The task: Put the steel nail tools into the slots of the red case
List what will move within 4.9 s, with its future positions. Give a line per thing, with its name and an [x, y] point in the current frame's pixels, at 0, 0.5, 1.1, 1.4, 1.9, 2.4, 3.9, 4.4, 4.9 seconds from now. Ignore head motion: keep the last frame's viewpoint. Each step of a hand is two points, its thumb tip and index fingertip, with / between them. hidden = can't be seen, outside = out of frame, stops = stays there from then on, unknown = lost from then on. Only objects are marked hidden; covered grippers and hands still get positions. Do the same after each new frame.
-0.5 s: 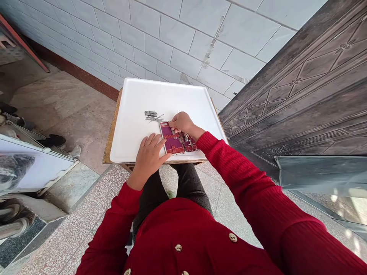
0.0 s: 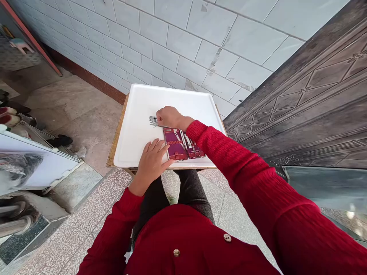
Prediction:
slim steel nail tool: [157, 122] [164, 125] [164, 125] [164, 125] hidden hidden hidden hidden hidden
slim steel nail tool: [175, 135] [177, 135] [177, 137] [176, 130] [158, 123] [164, 125] hidden hidden hidden
right hand: [162, 121]/[160, 122] [175, 131]/[177, 134] [178, 135]/[178, 139] [176, 132]/[176, 136] [161, 124]/[161, 123] [177, 120]/[177, 121] [189, 121]/[190, 124] [191, 129]/[190, 128] [198, 122]/[197, 122]

